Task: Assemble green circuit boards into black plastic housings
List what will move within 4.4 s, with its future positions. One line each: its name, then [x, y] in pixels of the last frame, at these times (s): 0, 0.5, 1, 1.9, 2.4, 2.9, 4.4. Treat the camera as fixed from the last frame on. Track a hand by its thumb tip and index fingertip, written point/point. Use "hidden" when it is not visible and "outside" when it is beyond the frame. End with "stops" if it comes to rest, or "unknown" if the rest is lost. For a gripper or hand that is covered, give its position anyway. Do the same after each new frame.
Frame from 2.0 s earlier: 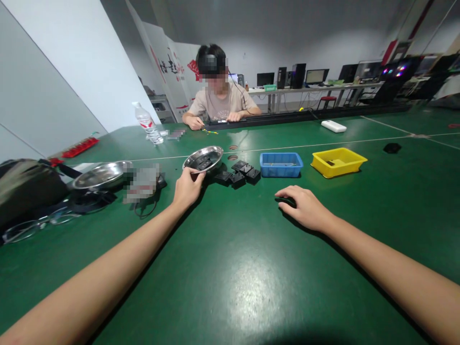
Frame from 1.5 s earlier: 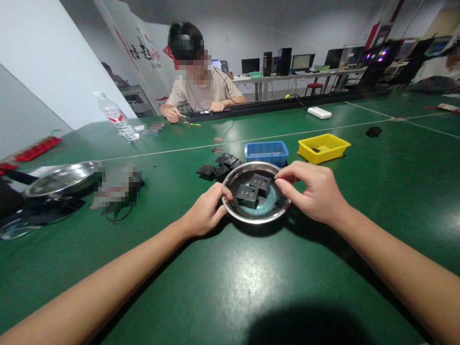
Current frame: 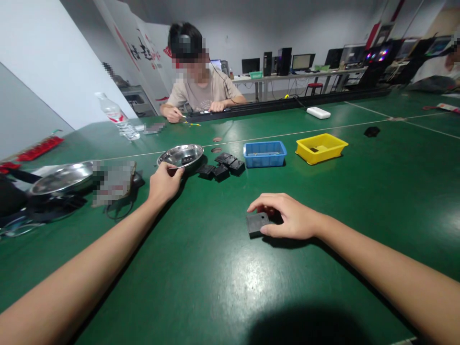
blue plastic bin: [264, 154] [264, 154] [273, 156] [243, 190] [243, 189] [231, 175] [265, 158]
green circuit board: hidden hidden hidden [260, 187] [260, 185] [267, 203] [269, 202]
left hand: [183, 169]/[176, 171] [197, 177]/[198, 169] [232, 205]/[235, 192] [232, 210]/[230, 192] [232, 209]/[230, 191] [227, 199]/[217, 181] [226, 199]/[226, 183]
right hand: [262, 229]/[250, 215] [278, 174]/[275, 156] [283, 162]/[287, 162] [266, 191]/[255, 184] [267, 188]/[261, 184] [271, 202]/[264, 200] [292, 161]/[294, 146]

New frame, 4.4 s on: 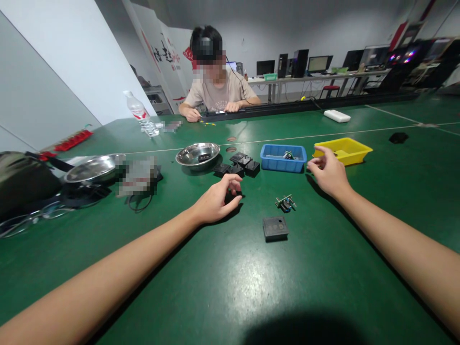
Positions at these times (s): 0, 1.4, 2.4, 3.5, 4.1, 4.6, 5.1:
yellow plastic bin: [344, 151] [257, 168] [270, 174] [248, 165] [256, 172] [321, 135] [337, 151]
flat black plastic cover: hidden [249, 180] hidden [281, 193] [278, 204] stops
left hand: [240, 198]/[241, 182] [246, 200]/[248, 185] [246, 202]/[255, 197] [237, 192]/[238, 179] [240, 198]/[243, 185] [247, 203]/[250, 186] [270, 246]/[273, 222]
right hand: [308, 164]/[312, 149] [278, 193]/[272, 197] [259, 197]/[255, 197] [284, 187]/[287, 199] [281, 192]/[271, 176] [321, 156]/[321, 151] [336, 158]/[337, 153]

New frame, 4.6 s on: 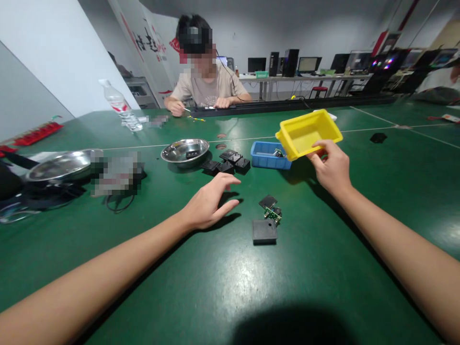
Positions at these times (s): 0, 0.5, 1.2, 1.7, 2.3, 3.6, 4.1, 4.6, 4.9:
black plastic housing: [264, 231] [263, 228] [246, 207] [247, 209] [244, 203] [243, 202] stops
green circuit board: [272, 215] [272, 215] [268, 210] [272, 196] [277, 194] [279, 193] [274, 195] [271, 183] [258, 201]
yellow plastic bin: [309, 134] [324, 150] stops
left hand: [237, 201]/[240, 184] [260, 243]/[263, 220] [242, 215]/[245, 203] [242, 213]/[249, 202] [242, 210]/[247, 196] [244, 211]/[241, 199] stops
right hand: [309, 155]/[310, 150] [323, 157]/[324, 152] [270, 220]/[275, 213] [278, 196]/[273, 193] [282, 190]/[280, 191] [285, 191]/[279, 188] [281, 195]/[281, 194] [274, 187]/[278, 187] [263, 202]/[266, 201]

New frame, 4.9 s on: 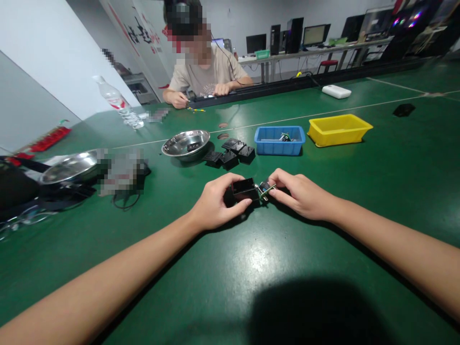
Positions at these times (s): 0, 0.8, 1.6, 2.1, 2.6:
green circuit board: [264, 191] [277, 183] [274, 185] stops
right hand: [270, 192]/[273, 190] [281, 183]/[283, 182] [281, 188]/[283, 186] stops

